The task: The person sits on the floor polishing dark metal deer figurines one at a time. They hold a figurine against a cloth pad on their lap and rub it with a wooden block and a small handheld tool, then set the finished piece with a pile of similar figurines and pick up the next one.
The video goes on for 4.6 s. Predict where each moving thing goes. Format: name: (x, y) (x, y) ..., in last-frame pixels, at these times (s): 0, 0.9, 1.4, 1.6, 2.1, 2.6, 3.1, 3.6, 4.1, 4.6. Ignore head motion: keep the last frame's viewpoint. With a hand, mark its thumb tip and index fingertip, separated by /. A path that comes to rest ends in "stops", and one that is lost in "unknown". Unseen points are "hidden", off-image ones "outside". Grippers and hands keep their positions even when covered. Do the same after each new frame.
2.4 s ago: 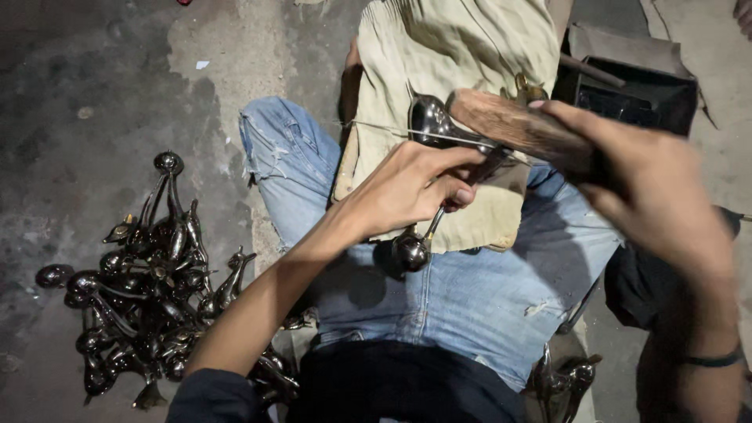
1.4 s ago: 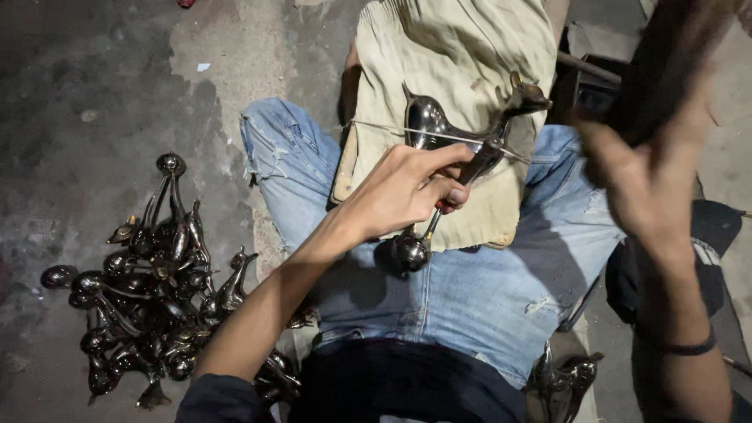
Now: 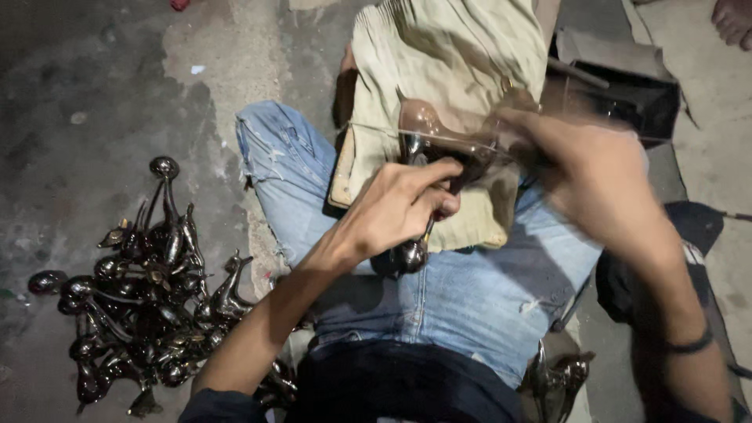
wooden block mallet: (493, 135) (497, 149) (564, 129) (586, 92) (566, 126) (690, 208) (681, 191) (535, 117) (509, 147) (477, 162)
small chisel with red band: (462, 176) (456, 186) (461, 182) (463, 185) (459, 186) (388, 132) (433, 168) (449, 175) (438, 181) (436, 191)
left hand: (438, 195)/(455, 170) (436, 206)/(451, 182) (434, 205)/(448, 183) (438, 208)/(452, 183) (433, 212)/(449, 190) (401, 159)/(402, 137) (432, 183)/(435, 176) (438, 192)/(441, 171) (439, 200)/(434, 164) (425, 205)/(435, 201)
right hand: (551, 163)/(529, 115) (555, 178)/(543, 98) (572, 182)/(558, 107) (556, 183)/(549, 115) (566, 194)/(568, 132) (657, 183)/(698, 180) (638, 189)/(663, 169) (569, 151)/(571, 114) (565, 163)/(551, 124) (548, 158)/(519, 120)

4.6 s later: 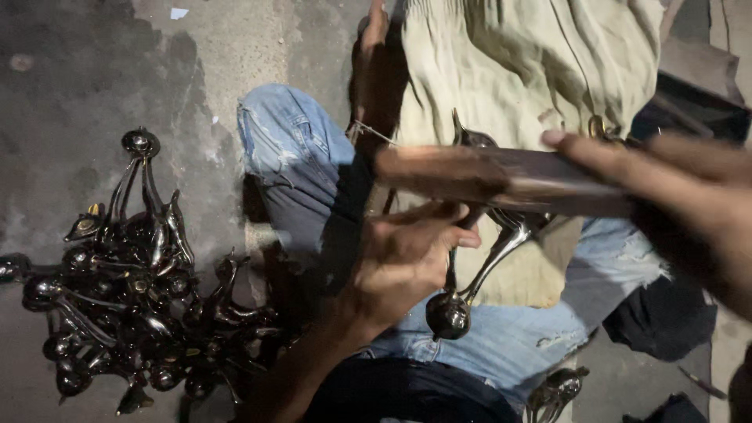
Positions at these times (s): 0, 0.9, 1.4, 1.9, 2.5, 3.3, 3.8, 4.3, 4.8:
wooden block mallet: (517, 182) (570, 141) (547, 162) (510, 162) (639, 85) (590, 116) (580, 141) (499, 199) (544, 201)
small chisel with red band: (470, 217) (474, 213) (474, 211) (474, 215) (478, 216) (468, 213) (468, 227) (464, 234) (465, 237)
left hand: (455, 231)/(468, 230) (459, 234)/(470, 227) (460, 230)/(466, 223) (462, 230)/(467, 234) (465, 234)/(469, 217) (459, 228)/(464, 215) (459, 240)/(463, 238) (451, 247)/(459, 235) (454, 245)/(462, 251)
right hand: (602, 194)/(578, 144) (619, 209)/(568, 162) (637, 215)/(590, 117) (608, 214)/(613, 113) (615, 212)/(593, 136) (625, 220)/(601, 158) (625, 232)/(591, 139) (617, 236)/(553, 154) (653, 282)/(602, 184)

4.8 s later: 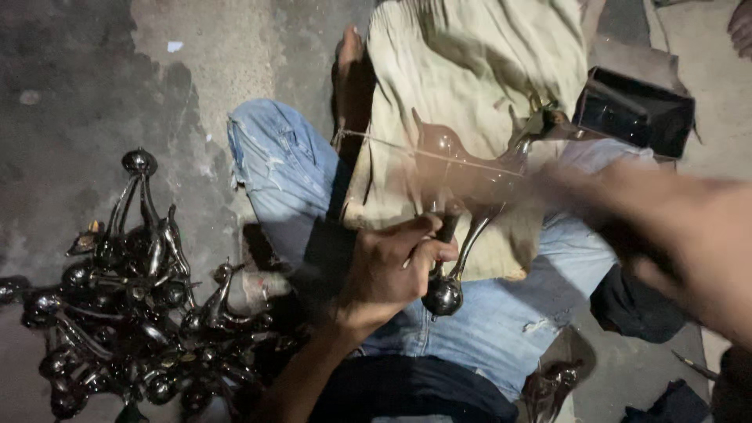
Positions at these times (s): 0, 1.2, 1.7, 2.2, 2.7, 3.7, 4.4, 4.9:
wooden block mallet: (517, 190) (593, 23) (580, 49) (561, 59) (462, 121) (504, 123) (517, 166) (523, 152)
small chisel with red band: (447, 229) (399, 276) (372, 298) (305, 328) (329, 310) (412, 351) (444, 326) (439, 216)
dark metal deer figurine: (472, 188) (472, 188) (488, 214) (546, 320) (476, 276) (504, 291) stops
left hand: (437, 237)/(445, 242) (440, 294)/(413, 259) (425, 307)/(395, 269) (382, 359)/(368, 328) (366, 312)/(351, 316) (445, 394)/(418, 362) (465, 369)/(434, 327) (466, 227)/(452, 219)
right hand: (625, 257)/(566, 169) (551, 108)/(571, 66) (538, 130)/(588, 66) (569, 166)/(618, 88) (482, 163)/(506, 122) (509, 190)/(539, 145) (512, 233)/(533, 183) (511, 220)/(526, 183)

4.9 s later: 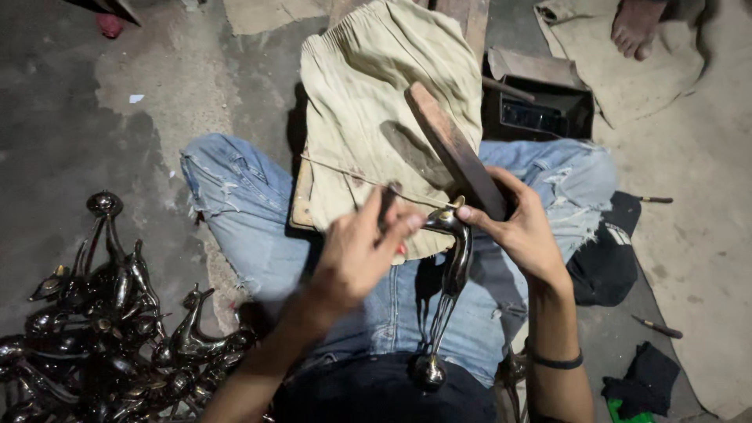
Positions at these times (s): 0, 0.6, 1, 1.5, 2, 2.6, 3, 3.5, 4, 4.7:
wooden block mallet: (458, 150) (483, 148) (553, 133) (581, 131) (555, 147) (558, 149) (563, 165) (586, 188) (612, 200) (616, 234)
small chisel with red band: (389, 211) (424, 159) (481, 163) (506, 162) (504, 166) (506, 164) (509, 171) (518, 185) (530, 199) (527, 219)
left hand: (414, 217)/(403, 214) (428, 178)/(432, 153) (484, 195)/(488, 161) (489, 191)/(506, 146) (482, 192)/(503, 150) (481, 191)/(506, 154) (485, 194)/(509, 157) (491, 202)/(521, 171) (497, 212)/(536, 188) (494, 222)/(529, 209)
right hand: (459, 212)/(467, 178) (476, 208)/(486, 178) (514, 196)/(534, 178) (541, 176)/(562, 164) (560, 186)/(576, 131) (564, 194)/(578, 137) (565, 203)/(585, 154) (579, 210)/(621, 162) (598, 228)/(628, 190) (592, 251)/(657, 221)

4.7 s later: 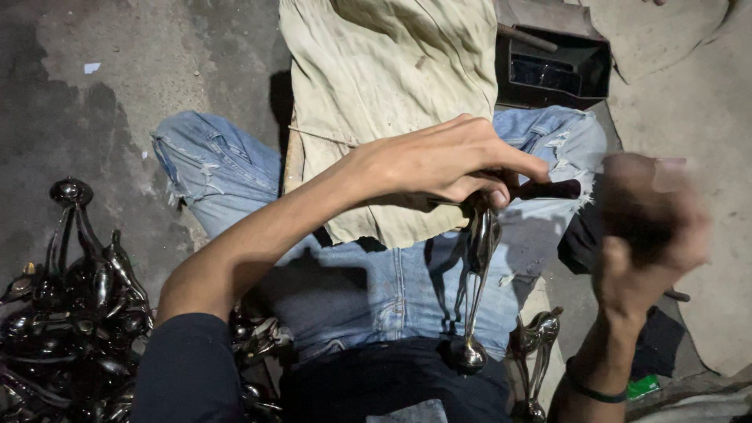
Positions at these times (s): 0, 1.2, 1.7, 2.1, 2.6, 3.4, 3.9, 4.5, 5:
wooden block mallet: (635, 202) (606, 194) (690, 205) (575, 192) (558, 182) (635, 180) (639, 142) (562, 91) (573, 69)
small chisel with red band: (541, 190) (520, 190) (502, 187) (490, 188) (479, 179) (459, 139) (488, 125) stops
left hand: (504, 194)/(542, 180) (484, 190)/(522, 188) (475, 187)/(514, 182) (472, 196)/(505, 187) (448, 187)/(495, 183) (455, 163)/(472, 142) (479, 149)/(492, 120) (470, 152)/(484, 121) (477, 149)/(490, 111)
right hand: (607, 221)/(681, 187) (620, 221)/(635, 178) (616, 197)/(659, 178) (586, 195)/(621, 156) (582, 200)/(604, 146) (587, 189)/(605, 173) (576, 176)/(597, 149) (587, 112)/(575, 55) (610, 112)/(604, 53)

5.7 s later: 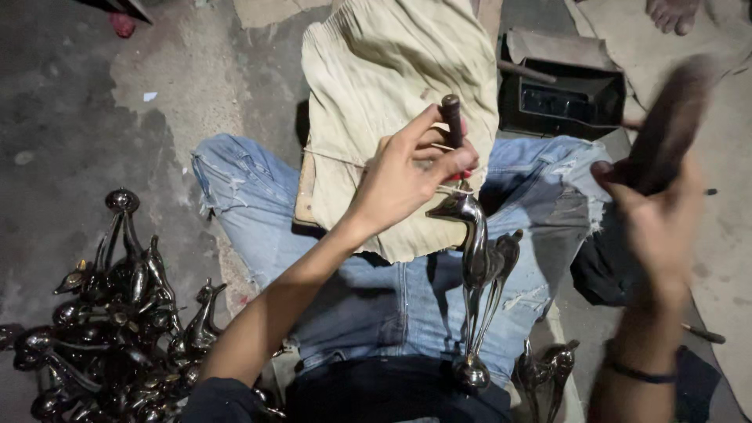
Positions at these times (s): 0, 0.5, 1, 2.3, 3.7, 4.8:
wooden block mallet: (667, 129) (634, 121) (671, 67) (636, 120) (676, 157) (717, 181)
small chisel with red band: (454, 132) (492, 154) (496, 156) (507, 164) (506, 186) (493, 192)
left hand: (480, 164)/(478, 132) (482, 176)/(496, 144) (479, 179)/(497, 147) (480, 180)/(502, 152) (474, 196)/(510, 172) (457, 199)/(494, 176)
right hand: (600, 175)/(626, 135) (576, 165)/(598, 132) (601, 131)/(614, 52) (632, 169)/(631, 108) (653, 218)/(667, 142) (644, 225)/(634, 156)

